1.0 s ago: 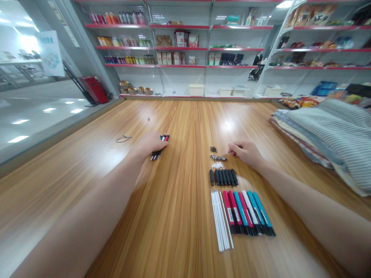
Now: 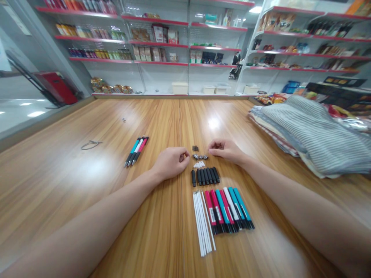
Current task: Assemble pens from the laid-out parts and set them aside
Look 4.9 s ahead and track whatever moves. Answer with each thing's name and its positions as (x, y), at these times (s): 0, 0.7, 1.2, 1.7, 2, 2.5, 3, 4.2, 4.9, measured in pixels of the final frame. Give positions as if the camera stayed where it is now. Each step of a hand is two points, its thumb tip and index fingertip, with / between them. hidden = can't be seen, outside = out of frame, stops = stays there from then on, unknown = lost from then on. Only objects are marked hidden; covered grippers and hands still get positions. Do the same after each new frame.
teal pen barrel: (244, 207) (244, 207) (244, 207) (244, 207) (244, 207) (244, 207) (248, 208) (262, 210) (208, 156)
left hand: (190, 159)/(189, 160) (190, 156)/(179, 163) (191, 157)/(179, 163) (191, 157)/(179, 163) (191, 156)/(179, 163) (190, 157)/(178, 163) (190, 157)/(178, 163) (191, 157)/(178, 163) (200, 169)/(203, 151)
right hand: (210, 152)/(211, 152) (218, 169)/(226, 168) (218, 174)/(226, 170) (220, 175)/(225, 169) (222, 175)/(226, 172) (238, 191)/(246, 185) (240, 195)/(249, 189) (249, 197)/(242, 192) (210, 141)/(208, 143)

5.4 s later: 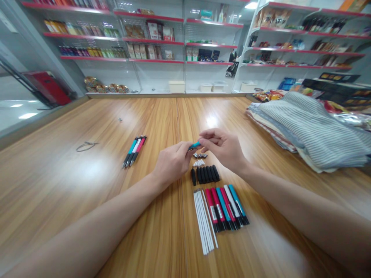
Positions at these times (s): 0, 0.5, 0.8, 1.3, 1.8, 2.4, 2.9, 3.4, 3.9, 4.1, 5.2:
teal pen barrel: (193, 147) (177, 138) (182, 141) (183, 143) (184, 143) (182, 141) (175, 138) (186, 144) (185, 140) (183, 139) (187, 145)
white ink refill: (199, 223) (199, 223) (199, 223) (199, 223) (199, 223) (189, 229) (172, 188) (212, 132) (214, 137) (220, 133) (205, 146)
left hand: (193, 152)/(192, 148) (181, 140)/(183, 141) (185, 145)/(188, 146) (185, 146)/(189, 146) (186, 146)/(190, 146) (185, 145)/(188, 146) (178, 139)/(180, 139) (187, 145)/(192, 145) (186, 142)/(190, 143) (185, 141)/(189, 142) (192, 148)/(190, 150)
right hand: (203, 140)/(201, 137) (206, 150)/(203, 147) (206, 149)/(204, 148) (200, 186)/(202, 189) (205, 201)/(212, 204) (197, 209)/(199, 213) (193, 178)/(186, 181) (216, 136)/(210, 133) (212, 139)/(208, 138) (217, 136)/(213, 136) (206, 149)/(202, 146)

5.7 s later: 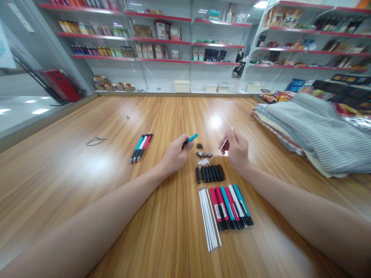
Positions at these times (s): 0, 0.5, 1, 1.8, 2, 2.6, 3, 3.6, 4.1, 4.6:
teal pen barrel: (190, 141) (189, 140) (190, 139) (191, 143) (190, 141) (191, 143) (187, 137) (196, 147) (197, 150) (197, 159)
white ink refill: (227, 139) (222, 136) (217, 141) (214, 143) (219, 142) (215, 144) (212, 153) stops
left hand: (193, 144)/(191, 148) (192, 142)/(192, 149) (193, 143)/(195, 143) (194, 146)/(197, 144) (193, 145)/(195, 143) (197, 145)/(197, 145) (191, 142)/(193, 141) (195, 148)/(201, 147) (196, 150)/(201, 150) (193, 161)/(200, 161)
right hand: (229, 131)/(225, 140) (222, 135)/(218, 143) (215, 140)/(212, 146) (217, 143)/(215, 141) (223, 139)/(218, 138) (213, 146)/(208, 146) (205, 156)/(204, 156) (204, 159)/(203, 158) (207, 160)/(204, 159) (210, 159)/(204, 159)

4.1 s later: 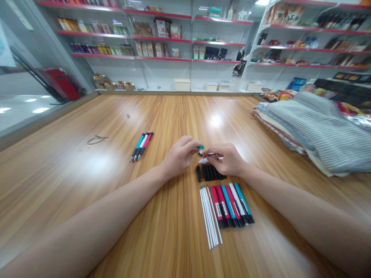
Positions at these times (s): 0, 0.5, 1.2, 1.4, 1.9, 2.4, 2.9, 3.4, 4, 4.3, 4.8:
teal pen barrel: (198, 148) (197, 158) (193, 155) (193, 155) (194, 154) (193, 153) (193, 153) (175, 135) (193, 157) (186, 143) (187, 145)
white ink refill: (214, 155) (214, 153) (214, 154) (214, 155) (209, 164) (204, 168) (205, 168) (212, 161) (214, 158) stops
small white plastic click piece: hidden hidden (198, 161) (197, 162) hidden hidden hidden (196, 157) (200, 157) (198, 150) (202, 146)
left hand: (196, 149)/(202, 148) (194, 160)/(201, 160) (196, 160)/(193, 160) (195, 159)/(193, 160) (193, 157)/(194, 158) (192, 157)/(194, 158) (192, 157)/(194, 158) (188, 136)/(188, 141) (191, 158)/(193, 157) (197, 145)/(195, 149) (205, 143)/(203, 144)
right hand: (208, 159)/(204, 158) (211, 157)/(205, 158) (211, 158)/(205, 158) (210, 158)/(205, 158) (205, 168)/(198, 165) (201, 173)/(197, 170) (202, 173)/(201, 172) (205, 162)/(203, 161) (206, 158)/(205, 158) (205, 157)/(202, 150) (204, 154)/(204, 147)

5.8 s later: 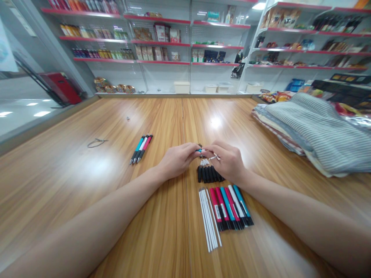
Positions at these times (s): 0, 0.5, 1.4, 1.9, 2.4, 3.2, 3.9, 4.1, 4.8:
teal pen barrel: (198, 151) (199, 152) (195, 150) (198, 155) (179, 140) (180, 141) (188, 151) stops
white ink refill: (214, 157) (215, 158) (224, 147) (213, 152) (182, 128) (185, 133) (194, 148) stops
left hand: (199, 154)/(200, 154) (199, 154)/(199, 155) (196, 153)/(200, 150) (199, 158)/(203, 155) (185, 134)/(187, 137) (187, 137)/(187, 143) (194, 150)/(192, 152) stops
right hand: (206, 154)/(203, 150) (206, 155)/(201, 148) (229, 144)/(219, 147) (215, 153)/(204, 150) (206, 146)/(204, 145) (203, 147)/(205, 148) (211, 142)/(209, 142) (211, 144)/(207, 144) (209, 147)/(205, 147)

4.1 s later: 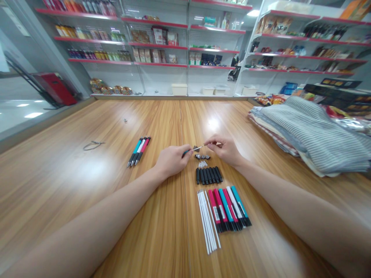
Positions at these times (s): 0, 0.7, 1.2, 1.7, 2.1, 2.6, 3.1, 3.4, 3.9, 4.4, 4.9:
small metal spring: (204, 145) (202, 149) (200, 151) (199, 151) (199, 151) (199, 151) stops
black pen grip section: (219, 175) (219, 175) (219, 175) (219, 175) (219, 175) (219, 175) (219, 175) (219, 175) (219, 175) (221, 175) (232, 172)
right hand: (209, 146)/(205, 145) (207, 149)/(203, 149) (202, 152)/(200, 150) (202, 152)/(200, 151) (202, 153)/(200, 151) (204, 152)/(200, 150) (205, 154)/(203, 149) (207, 156)/(204, 150) (216, 162)/(227, 162) (219, 171)/(230, 172) (228, 169)/(237, 171)

